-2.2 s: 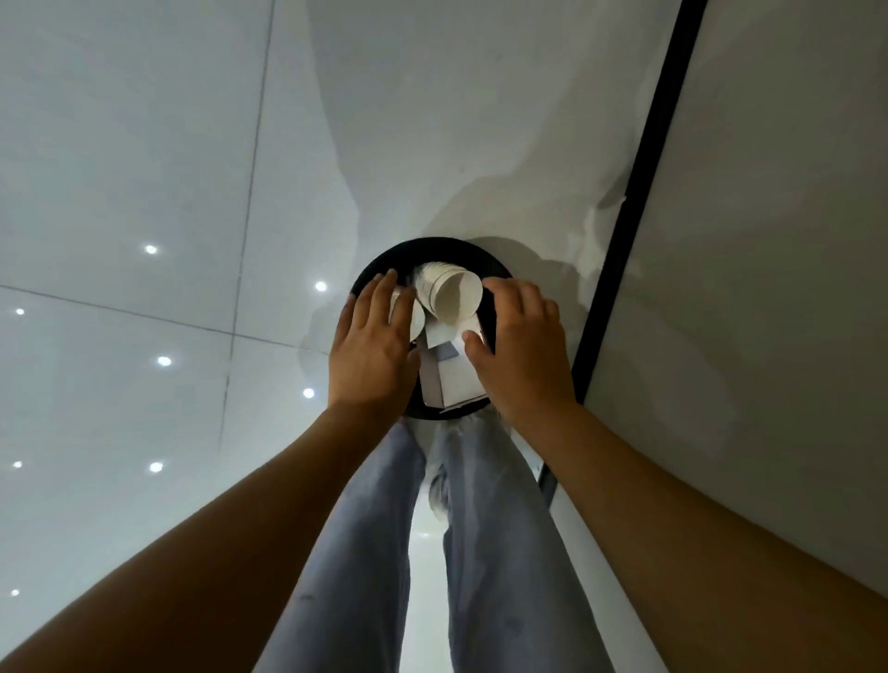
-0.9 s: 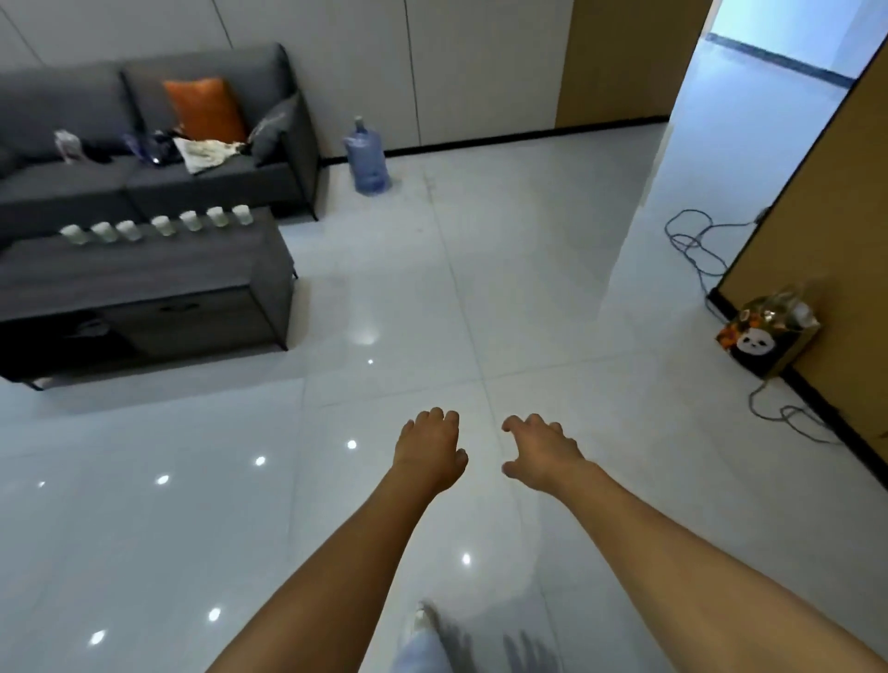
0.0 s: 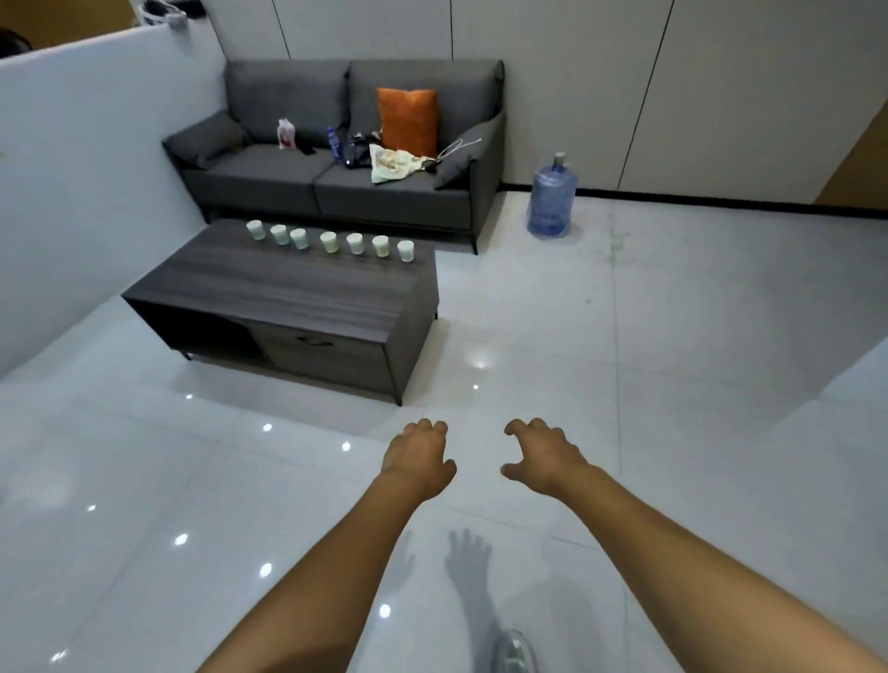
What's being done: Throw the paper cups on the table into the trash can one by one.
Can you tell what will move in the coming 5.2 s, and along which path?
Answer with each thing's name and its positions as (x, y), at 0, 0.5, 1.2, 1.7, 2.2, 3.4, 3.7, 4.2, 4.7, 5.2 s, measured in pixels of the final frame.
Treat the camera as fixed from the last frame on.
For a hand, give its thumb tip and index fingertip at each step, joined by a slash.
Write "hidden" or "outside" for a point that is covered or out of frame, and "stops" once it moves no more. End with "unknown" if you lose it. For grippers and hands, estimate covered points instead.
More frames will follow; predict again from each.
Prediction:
white paper cup: (407, 251) (407, 251) (407, 251) (407, 251) (407, 251) (407, 251) (407, 251) (407, 249) (416, 239) (480, 219)
white paper cup: (380, 246) (380, 246) (380, 246) (380, 246) (380, 246) (380, 246) (380, 246) (387, 248) (397, 238) (456, 218)
left hand: (451, 456)/(440, 427) (435, 300)/(423, 288) (449, 191)/(440, 188) (428, 168)/(421, 169) (398, 154)/(389, 156) (405, 196)/(401, 207) (400, 219)/(394, 230) (406, 245)/(398, 255) (414, 236)/(408, 246) (478, 214)/(474, 226)
right hand: (501, 464)/(508, 427) (469, 296)/(472, 280) (475, 192)/(475, 184) (452, 162)/(447, 158) (415, 147)/(407, 144) (390, 183)/(376, 190) (384, 211)/(371, 219) (393, 244)/(379, 254) (401, 234)/(390, 244) (460, 215)/(450, 224)

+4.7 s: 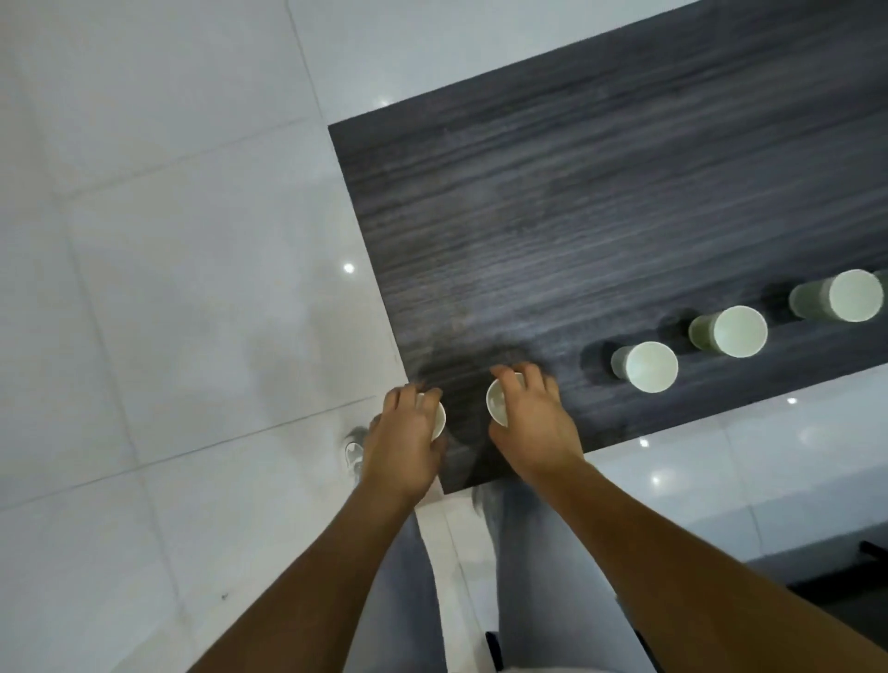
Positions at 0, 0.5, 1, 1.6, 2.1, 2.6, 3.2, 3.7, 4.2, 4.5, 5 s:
white paper cup: (431, 416) (66, 471) outside outside outside outside outside outside outside outside outside
white paper cup: (499, 401) (118, 410) outside outside outside outside outside outside outside outside outside
left hand: (444, 426)/(438, 381) (69, 488)/(65, 416) outside outside outside outside outside outside outside outside outside
right hand: (494, 419)/(496, 362) (108, 432)/(104, 344) outside outside outside outside outside outside outside outside outside

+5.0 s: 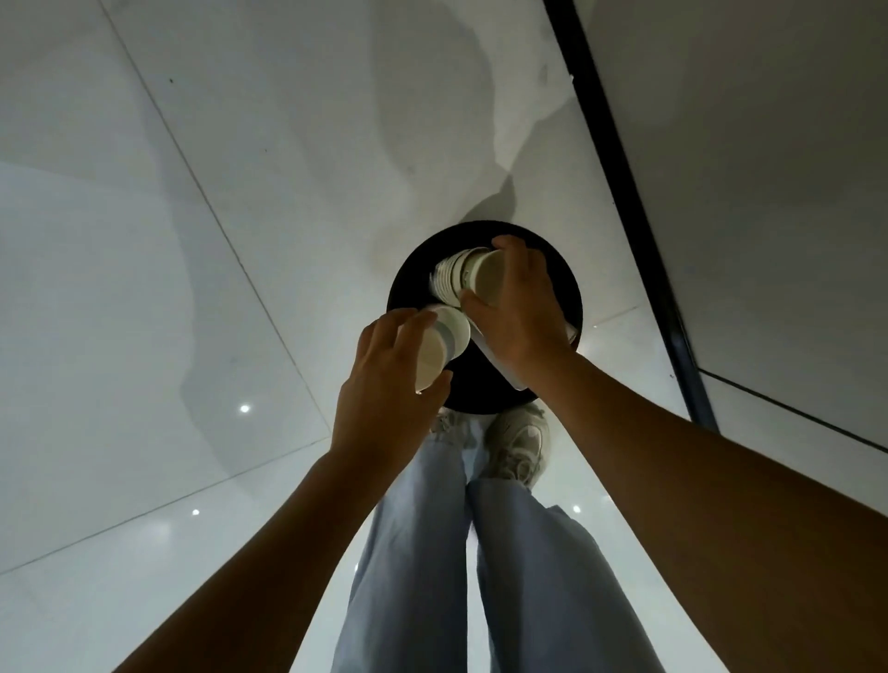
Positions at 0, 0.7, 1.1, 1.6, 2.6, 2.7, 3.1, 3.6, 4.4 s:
white paper cup: (431, 352) (460, 363) (484, 377) hidden hidden hidden hidden hidden hidden
white paper cup: (484, 275) (470, 303) (470, 303) hidden hidden hidden hidden hidden hidden
left hand: (453, 374)/(430, 315) (465, 394)/(456, 337) (494, 404)/(482, 346) (503, 342)/(506, 285) unknown
right hand: (460, 288)/(497, 233) (498, 283)/(528, 232) (512, 286)/(542, 240) (540, 278)/(569, 236) unknown

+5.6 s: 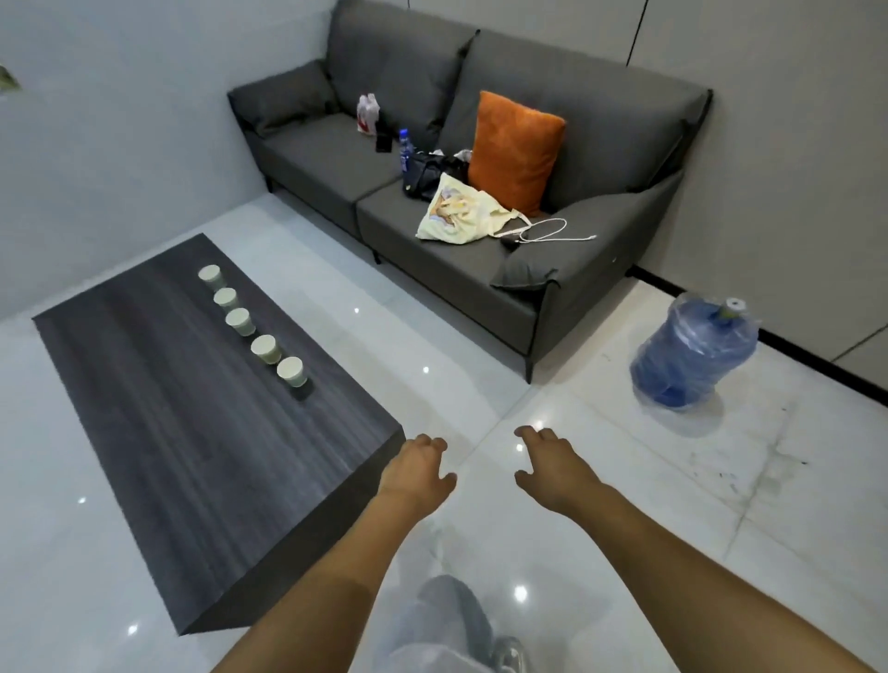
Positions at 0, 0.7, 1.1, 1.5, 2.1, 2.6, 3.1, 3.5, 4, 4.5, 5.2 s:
white paper cup: (291, 370) (291, 370) (291, 370) (291, 370) (291, 370) (291, 370) (292, 367) (307, 367) (295, 336) (342, 349) (491, 497)
white paper cup: (266, 348) (266, 348) (266, 348) (266, 348) (266, 348) (266, 348) (270, 351) (286, 352) (261, 328) (291, 341) (409, 492)
left hand: (453, 469)/(442, 439) (398, 301)/(385, 291) (374, 261)/(357, 260) (318, 267)/(303, 276) (258, 297)/(245, 309) (264, 317)/(255, 336) (288, 356)/(273, 376) (308, 361)/(289, 375) (296, 324)/(277, 344) (338, 331)/(326, 363) (488, 469)/(488, 512)
right hand: (519, 467)/(518, 427) (437, 285)/(429, 266) (404, 240)/(388, 228) (337, 242)/(318, 238) (262, 261)/(243, 264) (246, 287)/(231, 300) (276, 345)/(249, 361) (289, 348)/(271, 360) (267, 316)/(249, 333) (297, 328)/(285, 347) (424, 468)/(405, 510)

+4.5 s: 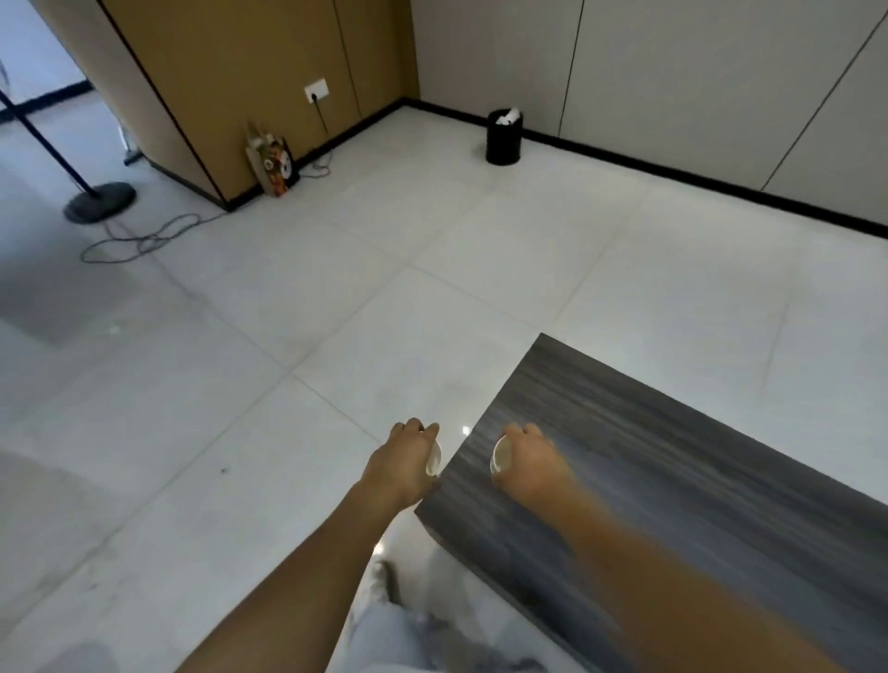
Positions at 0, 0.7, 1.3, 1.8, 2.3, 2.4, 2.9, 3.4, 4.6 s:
white paper cup: (433, 458) (269, 315) (370, 175) (405, 110) (448, 68) (460, 60) (489, 33) (501, 19) (496, 97)
white paper cup: (501, 455) (326, 303) (401, 184) (433, 119) (470, 73) (482, 65) (511, 33) (524, 20) (510, 101)
left hand: (440, 473)/(436, 418) (264, 323)/(271, 298) (369, 176)/(372, 162) (405, 110)/(408, 102) (448, 66)/(451, 61) (460, 59)/(463, 54) (489, 32)/(490, 28) (503, 17)/(502, 14) (500, 94)/(493, 93)
right hand: (496, 466)/(501, 439) (314, 315)/(330, 293) (390, 191)/(403, 179) (424, 122)/(436, 116) (461, 75)/(472, 70) (474, 66)/(484, 62) (506, 34)/(513, 32) (519, 19)/(525, 19) (508, 100)/(509, 98)

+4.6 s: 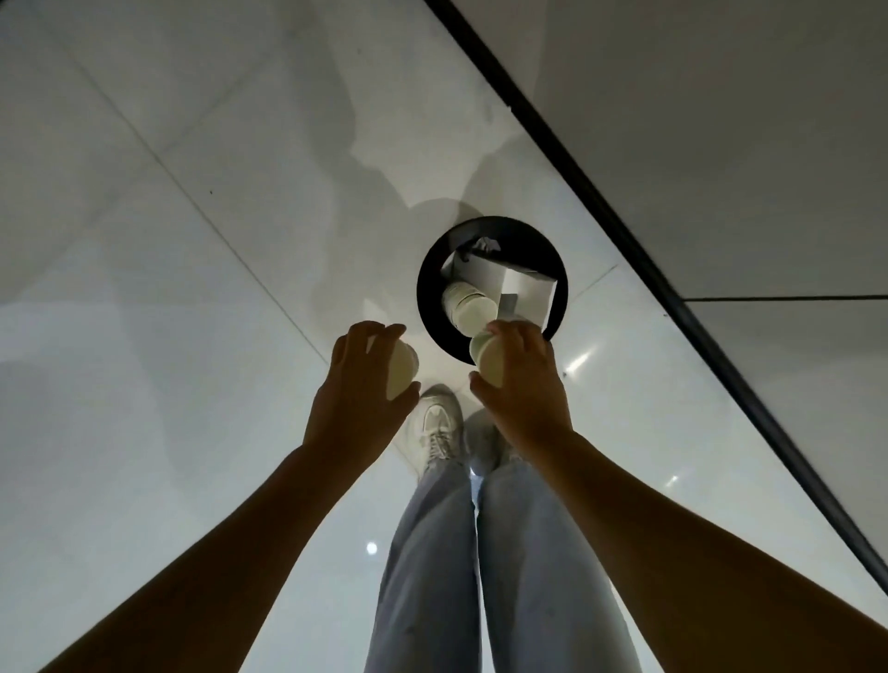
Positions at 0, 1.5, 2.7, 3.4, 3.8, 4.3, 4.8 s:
white paper cup: (400, 366) (504, 325) hidden hidden hidden hidden hidden
left hand: (420, 382)/(398, 324) (509, 341)/(513, 304) outside unknown
right hand: (469, 371)/(492, 319) (584, 341)/(613, 290) outside/(348, 617) unknown

